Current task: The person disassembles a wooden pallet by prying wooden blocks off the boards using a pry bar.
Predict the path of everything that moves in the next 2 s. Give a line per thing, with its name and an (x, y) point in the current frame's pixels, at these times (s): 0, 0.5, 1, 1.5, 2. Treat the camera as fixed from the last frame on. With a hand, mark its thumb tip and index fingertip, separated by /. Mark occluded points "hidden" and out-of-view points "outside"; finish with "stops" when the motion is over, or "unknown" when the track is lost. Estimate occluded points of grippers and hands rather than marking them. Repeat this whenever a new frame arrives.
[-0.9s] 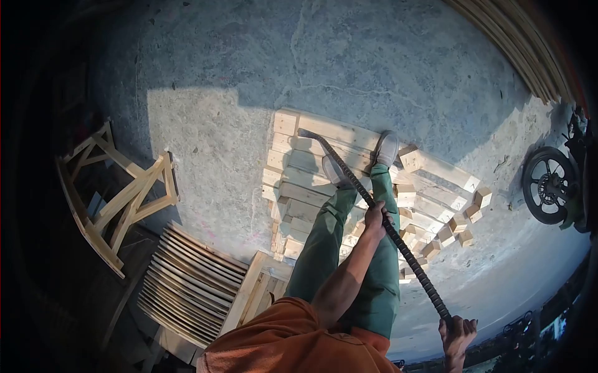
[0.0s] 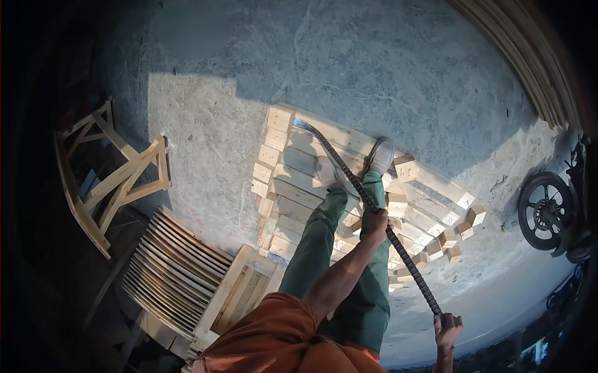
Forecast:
long ribbed metal pry bar: (380, 222) (352, 245) (368, 238) (380, 214) (384, 222)
left hand: (390, 198)/(386, 198) (365, 214)/(359, 216) (372, 219)/(368, 219) (389, 210)/(385, 211) (387, 208)/(384, 210)
right hand: (436, 319)/(444, 321) (391, 369)/(399, 368) (404, 331)/(411, 335) (427, 300)/(435, 302) (431, 316)/(439, 316)

